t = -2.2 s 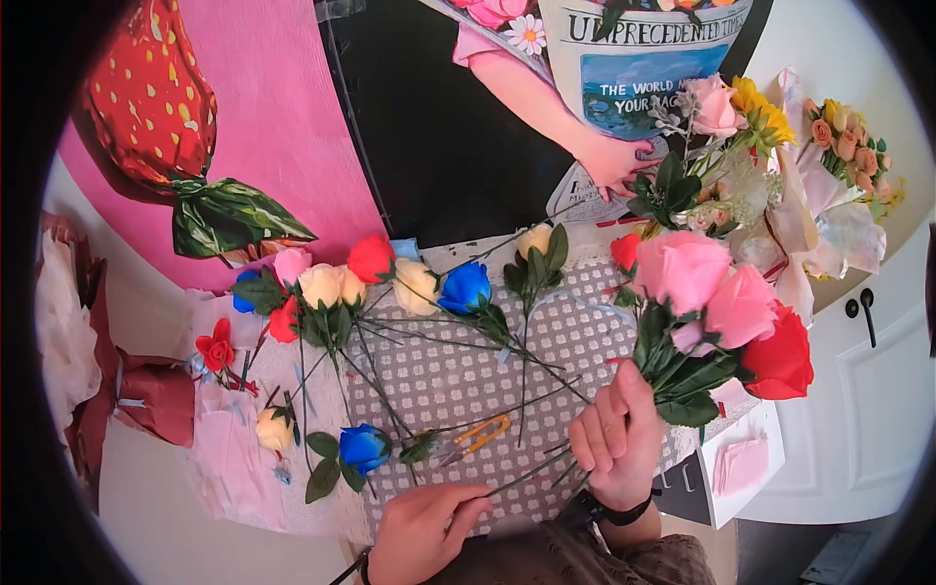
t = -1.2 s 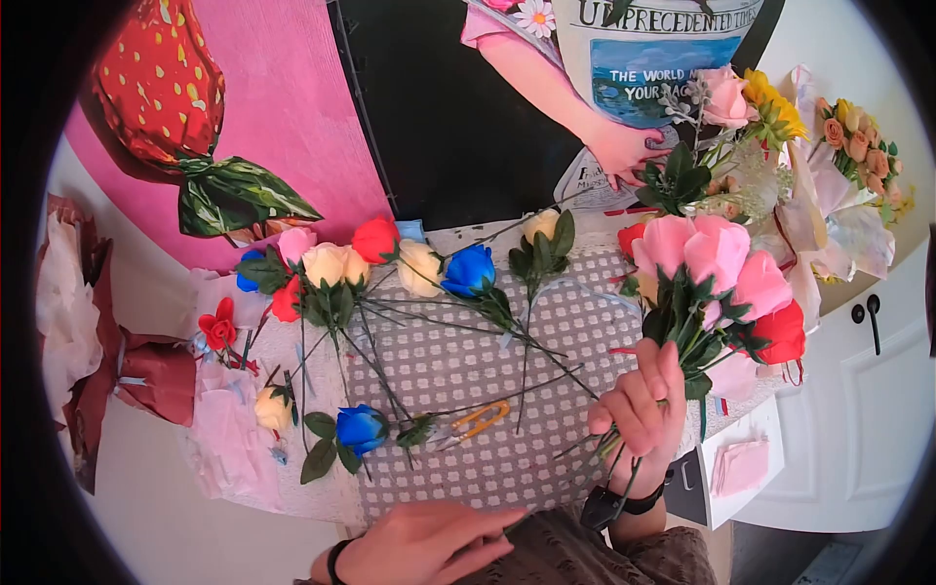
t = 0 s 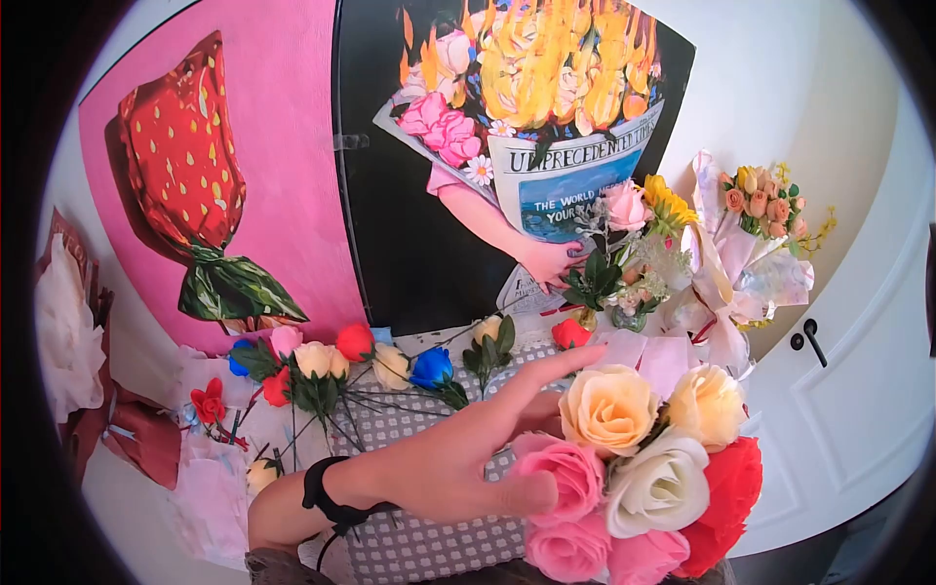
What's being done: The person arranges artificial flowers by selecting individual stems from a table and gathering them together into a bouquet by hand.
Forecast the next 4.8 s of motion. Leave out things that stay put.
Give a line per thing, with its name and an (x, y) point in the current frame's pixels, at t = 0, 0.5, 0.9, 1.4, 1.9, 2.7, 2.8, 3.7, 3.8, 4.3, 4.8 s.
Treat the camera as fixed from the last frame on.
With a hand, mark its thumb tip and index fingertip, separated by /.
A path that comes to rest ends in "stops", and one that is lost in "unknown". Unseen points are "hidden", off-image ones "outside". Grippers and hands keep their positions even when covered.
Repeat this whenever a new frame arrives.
bouquet of pink, red and cream roses: (641, 468) (589, 462) (678, 264) (690, 270) (698, 289) (604, 330) (595, 332) (660, 282) (663, 276) (671, 246) (685, 251)
blue rose with leafy stem: (433, 370) (433, 370) (433, 370) (433, 370) (433, 370) (433, 370) (433, 370) (432, 366) (433, 368) (432, 321) (410, 285)
left hand: (573, 503)/(584, 347) (540, 466)/(548, 329) (538, 410)/(538, 407) (535, 442)/(565, 421) (524, 456)/(543, 443) (454, 432)/(462, 431) (452, 427)/(459, 426) (473, 413)/(478, 400) (473, 415)/(481, 406) (456, 387)/(470, 384) (437, 356)/(455, 349)
right hand: (588, 460)/(602, 472) (564, 406)/(573, 417) (655, 322)/(657, 351) (673, 335)/(664, 366) (649, 358)/(644, 375) (527, 375)/(556, 391) (527, 369)/(535, 377) (611, 292)/(626, 320) (615, 290)/(630, 317) (629, 265)/(642, 294) (637, 263)/(650, 290)

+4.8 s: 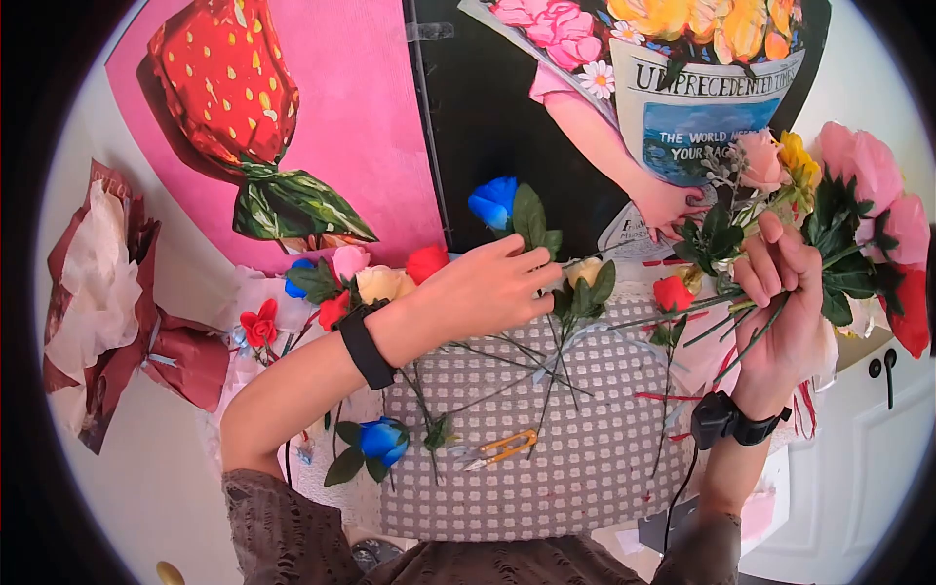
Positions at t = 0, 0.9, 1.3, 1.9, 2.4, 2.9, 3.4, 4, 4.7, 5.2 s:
bouquet of pink, red and cream roses: (844, 241) (880, 250) (855, 236) (862, 242) (758, 219) (664, 234) (647, 268) (657, 250) (689, 238) (710, 230)
blue rose with leafy stem: (500, 209) (637, 267) stops
cream rose with bare stem: (465, 301) (465, 301) (467, 316) (550, 216) (513, 274) stops
blue rose with long stem: (383, 440) (383, 440) (383, 440) (383, 440) (383, 440) (437, 446) (425, 431) (464, 456) stops
red rose with bare stem: (427, 263) (427, 263) (427, 263) (427, 263) (427, 263) (427, 263) (430, 290) (439, 286) stops
left hand: (522, 300)/(545, 295) (545, 242)/(557, 234) (503, 296)/(502, 283) (537, 286)/(544, 281) (380, 413)/(371, 377) (431, 496)/(432, 445) (486, 480)/(484, 421) (482, 469)/(520, 429) (540, 473)/(559, 457) (543, 425)/(553, 393)
right hand: (789, 239)/(794, 278) (840, 244)/(837, 274) (811, 238)/(814, 274) (851, 246)/(849, 248) (725, 242)/(711, 247) (636, 270)/(649, 288) (605, 300)/(622, 324) (614, 294)/(625, 318) (634, 294)/(659, 331) (644, 289)/(658, 322)

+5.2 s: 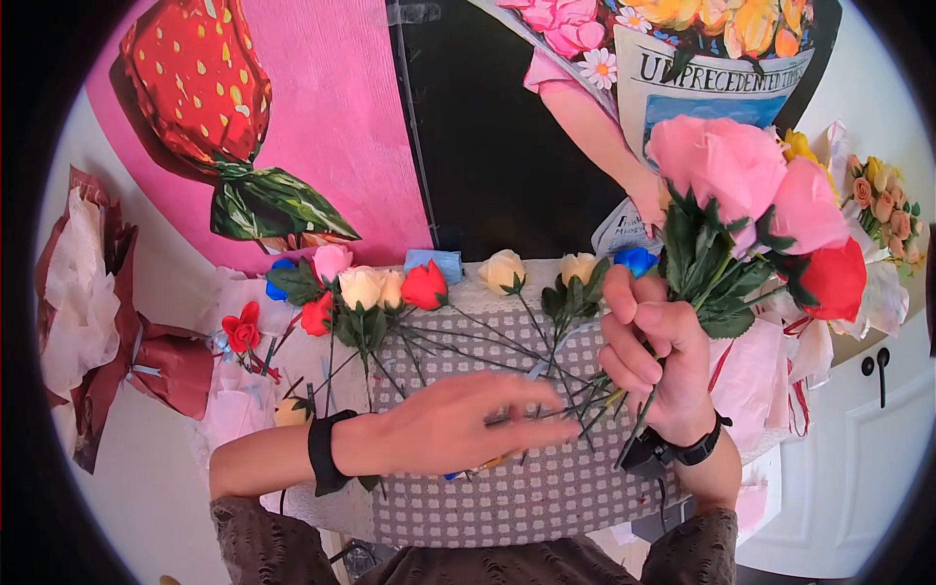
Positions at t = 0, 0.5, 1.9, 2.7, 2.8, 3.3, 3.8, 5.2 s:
bouquet of pink, red and cream roses: (724, 241) (697, 245) (742, 240) (792, 252) (797, 253) (798, 251) (769, 266) (743, 275)
left hand: (539, 442)/(549, 407) (615, 393)/(590, 350) (641, 410)/(641, 433) (600, 452)/(635, 458) (595, 459)/(629, 469) (599, 462)/(626, 463) (606, 464)/(620, 457) (613, 418)/(619, 380)
right hand: (651, 305)/(663, 338) (609, 282)/(595, 291) (682, 336)/(705, 350) (717, 338)/(737, 356) (721, 347)/(739, 358) (723, 343)/(740, 357) (698, 345)/(719, 372) (641, 318)/(670, 348)

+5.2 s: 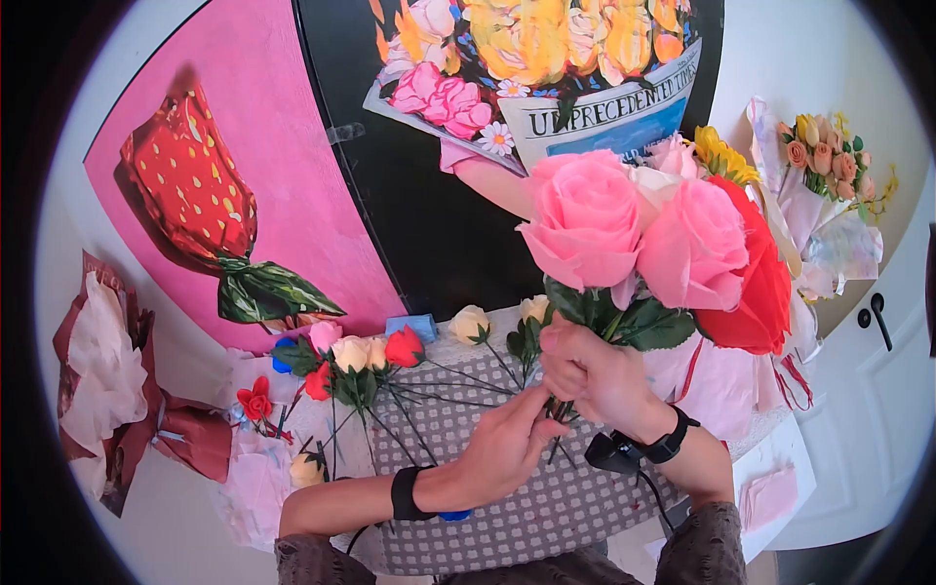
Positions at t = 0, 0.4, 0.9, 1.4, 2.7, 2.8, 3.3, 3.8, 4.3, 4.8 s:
bouquet of pink, red and cream roses: (643, 278) (632, 297) (632, 293) (640, 269) (630, 305) (624, 324) (540, 490) (542, 514) (560, 481) (579, 454)
left hand: (560, 425)/(557, 392) (554, 415)/(554, 394) (548, 414)/(547, 409) (568, 435)/(558, 401) (548, 415)/(555, 399) (542, 415)/(545, 387) (434, 552)/(508, 402) (478, 569)/(473, 475) (465, 526)/(509, 525) (474, 511)/(524, 468)
right hand: (546, 335)/(578, 354) (528, 357)/(542, 383) (532, 350)/(540, 392) (541, 333)/(561, 373) (534, 360)/(545, 381) (532, 378)/(537, 389) (526, 432)/(507, 416) (570, 381)/(521, 427) (570, 403)/(537, 431) (572, 416)/(546, 410)

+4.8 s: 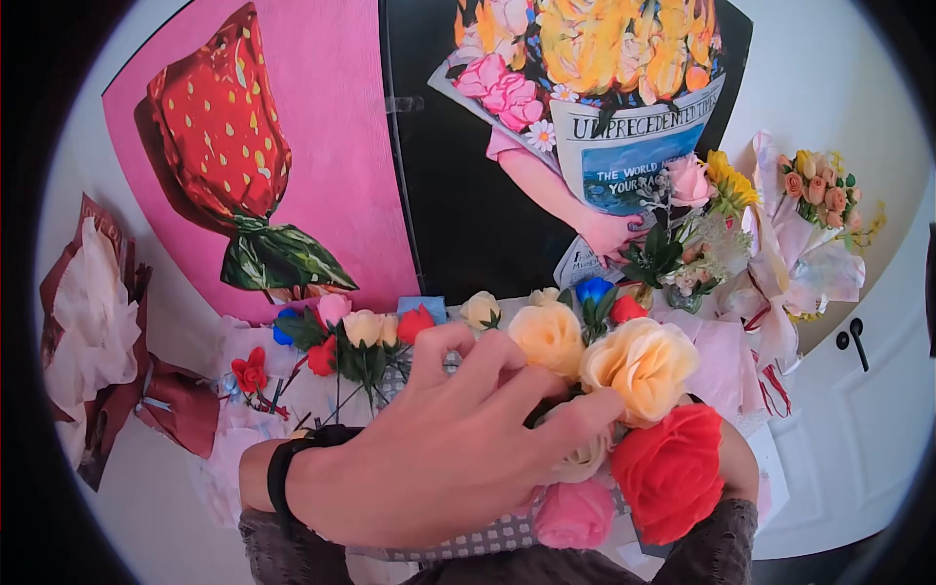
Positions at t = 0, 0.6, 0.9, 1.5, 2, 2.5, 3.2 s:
bouquet of pink, red and cream roses: (607, 424) (601, 433) (597, 419) (585, 400) (586, 398) (584, 422) (590, 449)
left hand: (527, 472)/(590, 418) (552, 444)/(631, 414) (538, 452)/(597, 389) (559, 439)/(566, 448) (524, 438)/(519, 448) (530, 491)/(543, 486) (581, 469)/(600, 356)
right hand: (588, 397)/(562, 391) (590, 422)/(566, 404) (594, 421)/(563, 406) (598, 422)/(576, 402) (591, 422)/(580, 400) (576, 423)/(576, 398) (573, 396)/(577, 390)

